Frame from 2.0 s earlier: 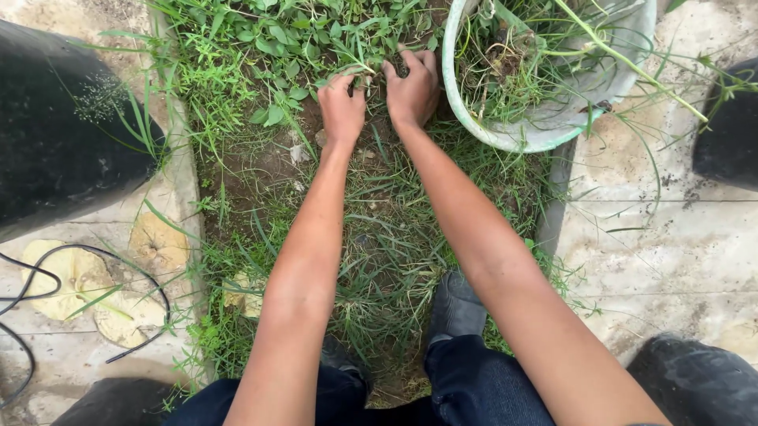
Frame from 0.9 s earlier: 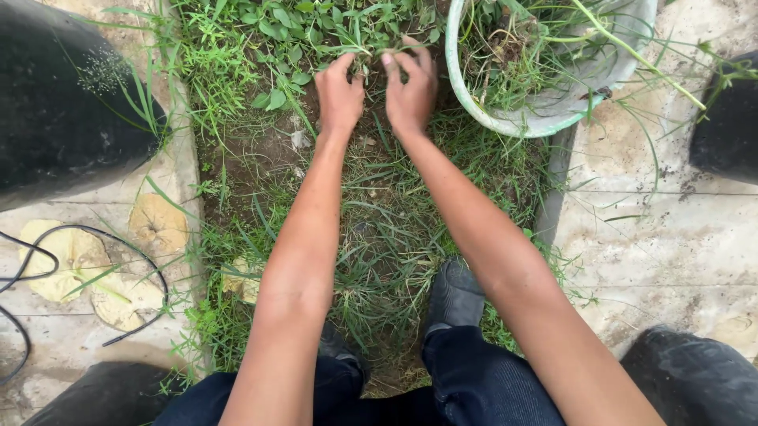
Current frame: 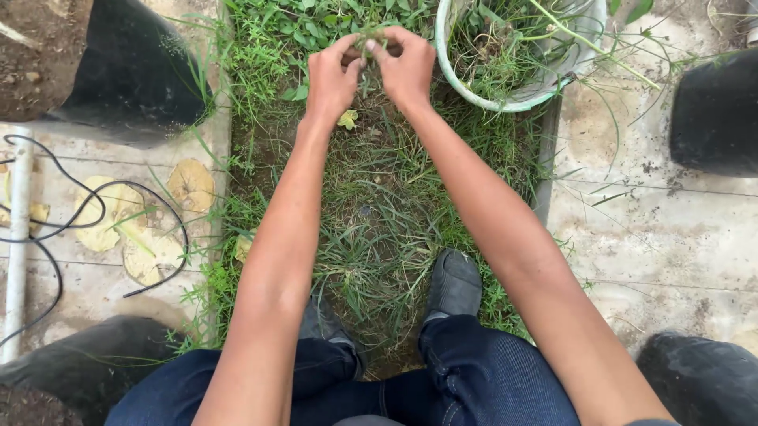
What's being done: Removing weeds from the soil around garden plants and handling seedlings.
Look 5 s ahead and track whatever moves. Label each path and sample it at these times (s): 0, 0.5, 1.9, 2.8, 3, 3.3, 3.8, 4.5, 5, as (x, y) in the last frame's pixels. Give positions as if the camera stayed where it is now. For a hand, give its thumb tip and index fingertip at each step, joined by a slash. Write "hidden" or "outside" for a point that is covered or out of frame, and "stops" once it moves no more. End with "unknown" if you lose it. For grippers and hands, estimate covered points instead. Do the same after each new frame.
small bunch of grassy weeds: (370, 39) (381, 81) (368, 108) (383, 63) (386, 50) (379, 32) hidden hidden hidden
left hand: (359, 62)/(363, 36) (345, 96)/(342, 88) (341, 95)/(342, 93) (374, 47)/(380, 46) (377, 30)/(384, 29) outside unknown
right hand: (372, 45)/(372, 36) (381, 81)/(381, 73) (371, 121)/(374, 102) (379, 80)/(382, 55) (380, 61)/(381, 52) (375, 71)/(372, 59) unknown

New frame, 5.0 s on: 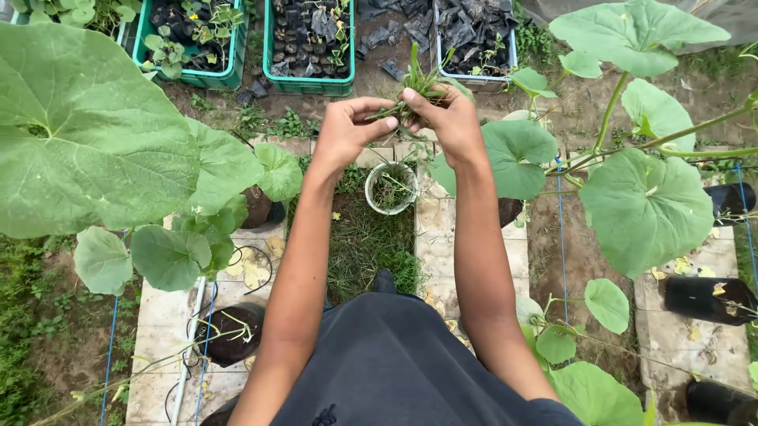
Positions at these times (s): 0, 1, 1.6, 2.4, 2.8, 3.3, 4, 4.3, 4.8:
small bunch of grassy weeds: (417, 95) (427, 95) (433, 118) (421, 165) (412, 189) (388, 192) hidden hidden hidden
left hand: (393, 125)/(393, 106) (385, 117)/(388, 105) (358, 130)/(362, 124) (362, 168)/(363, 160) (376, 197)/(378, 193) (375, 200)/(377, 197) (321, 227)/(318, 224) (325, 224)/(317, 221) (327, 207)/(311, 208)
right hand: (409, 95)/(407, 98) (413, 96)/(412, 92) (412, 126)/(415, 114) (413, 171)/(414, 166) (404, 191)/(406, 188) (391, 199)/(396, 189) (333, 208)/(331, 206) stops

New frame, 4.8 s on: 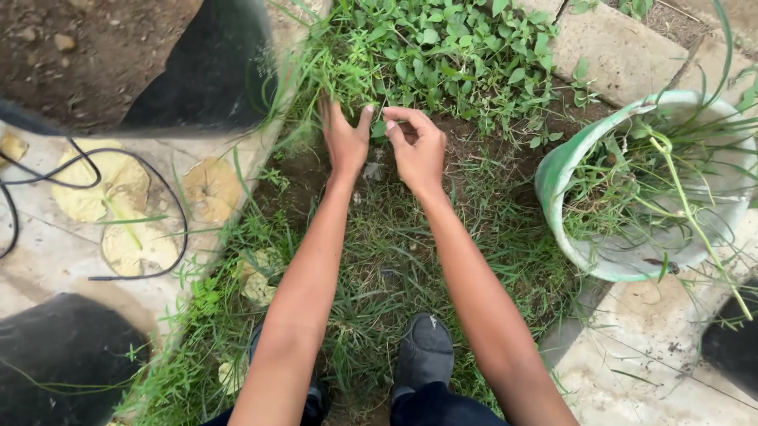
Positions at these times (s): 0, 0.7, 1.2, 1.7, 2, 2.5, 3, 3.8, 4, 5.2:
bushy narrow-leaved weed clump: (341, 71) (347, 72) (341, 73) (352, 57) (358, 49) (340, 25) (353, 73) outside outside hidden
left hand: (369, 109)/(328, 84) (362, 80)/(339, 51) (344, 90)/(329, 62) (347, 75)/(339, 49) (354, 66)/(351, 39) (337, 49)/(335, 35) (349, 83)/(352, 80) outside outside unknown
right hand: (390, 123)/(387, 110) (389, 126)/(385, 115) (389, 125)/(385, 115) (389, 128)/(384, 118) (391, 130)/(385, 120) (395, 130)/(391, 119) (393, 129)/(394, 113) (455, 110)/(457, 79) (568, 95)/(559, 47) unknown

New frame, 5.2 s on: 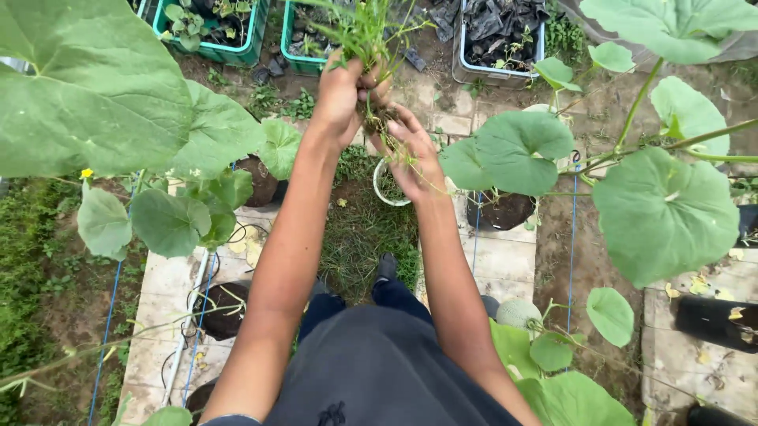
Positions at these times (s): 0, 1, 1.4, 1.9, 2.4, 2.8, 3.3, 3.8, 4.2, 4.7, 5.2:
bushy narrow-leaved weed clump: (367, 45) (339, 17) (318, 11) (321, 16) (336, 29) (339, 41) (331, 41) (344, 46) (334, 32) (342, 41) (387, 75)
left hand: (369, 52)/(366, 63) (334, 11)/(341, 24) outside/(320, 11) (314, 4)/(318, 8) (330, 26)/(340, 40) (330, 35)/(349, 41) (308, 18)/(329, 30) (332, 25)/(347, 38) (324, 11)/(343, 29) (334, 30)/(349, 47) (385, 84)/(391, 100)
right hand: (397, 125)/(394, 107) (355, 101)/(353, 87) (351, 106)/(349, 87) (351, 108)/(346, 103) (358, 104)/(363, 60) (367, 103)/(374, 80) (377, 126)/(375, 119) (368, 118)/(371, 106) (394, 130)/(380, 94) (400, 112)/(397, 98) (425, 88)/(425, 74)

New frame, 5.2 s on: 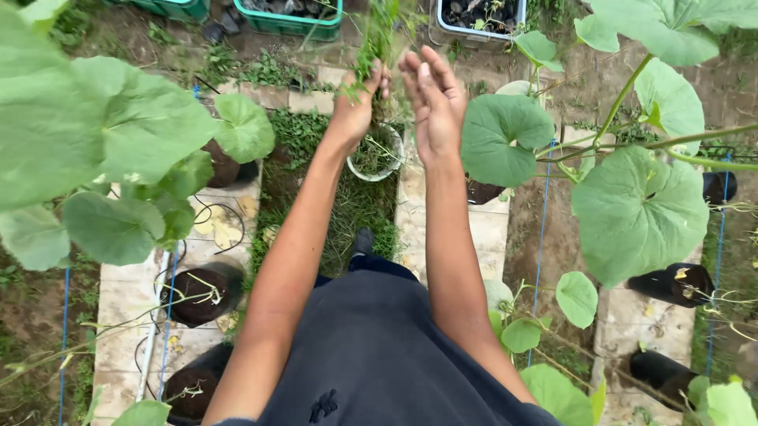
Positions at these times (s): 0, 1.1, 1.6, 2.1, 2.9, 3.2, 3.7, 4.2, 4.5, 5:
bushy narrow-leaved weed clump: (377, 50) (375, 142) (370, 159) (354, 164) stops
thin grass tuft: hidden hidden hidden hidden (276, 181) (276, 181) (276, 178) (279, 179) (281, 178) (291, 176)
left hand: (376, 63)/(381, 80) (380, 148)/(380, 142) (372, 164)/(369, 153) (346, 159)/(345, 151) (283, 194)/(278, 188) (281, 194)/(275, 188) (280, 188)/(273, 184) (282, 188)/(274, 183) (283, 187)/(276, 183) (290, 186)/(283, 180)
right hand: (424, 70)/(424, 52) (381, 151)/(383, 145) (377, 160)/(382, 153) (369, 153)/(367, 145) (285, 172)/(283, 166) (278, 179)/(276, 174) (275, 181)/(274, 176) (280, 181)/(279, 179) (283, 178)/(281, 177) (291, 178)/(291, 177)

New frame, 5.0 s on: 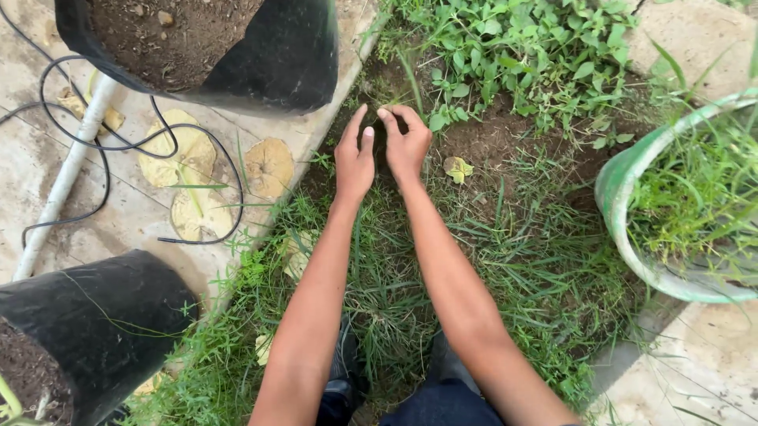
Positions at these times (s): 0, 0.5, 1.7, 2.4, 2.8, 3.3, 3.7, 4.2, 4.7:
thin grass tuft: (385, 101) (421, 91) (429, 99) (431, 103) (420, 109) (407, 113) (407, 110) (417, 89) (420, 77)
left hand: (371, 130)/(364, 104) (414, 140)/(387, 92) (405, 133)/(405, 119) (403, 136)/(399, 123) (407, 140)/(396, 114) (402, 131)/(394, 108) (392, 124)/(390, 112) (400, 111)/(399, 101) (403, 96)/(398, 87)
right hand: (385, 111)/(387, 108) (412, 101)/(411, 95) (419, 107)/(418, 102) (422, 106)/(422, 102) (426, 101)/(424, 97) (399, 122)/(402, 117) (401, 122)/(406, 116) (410, 111)/(412, 91) (426, 81)/(436, 61)

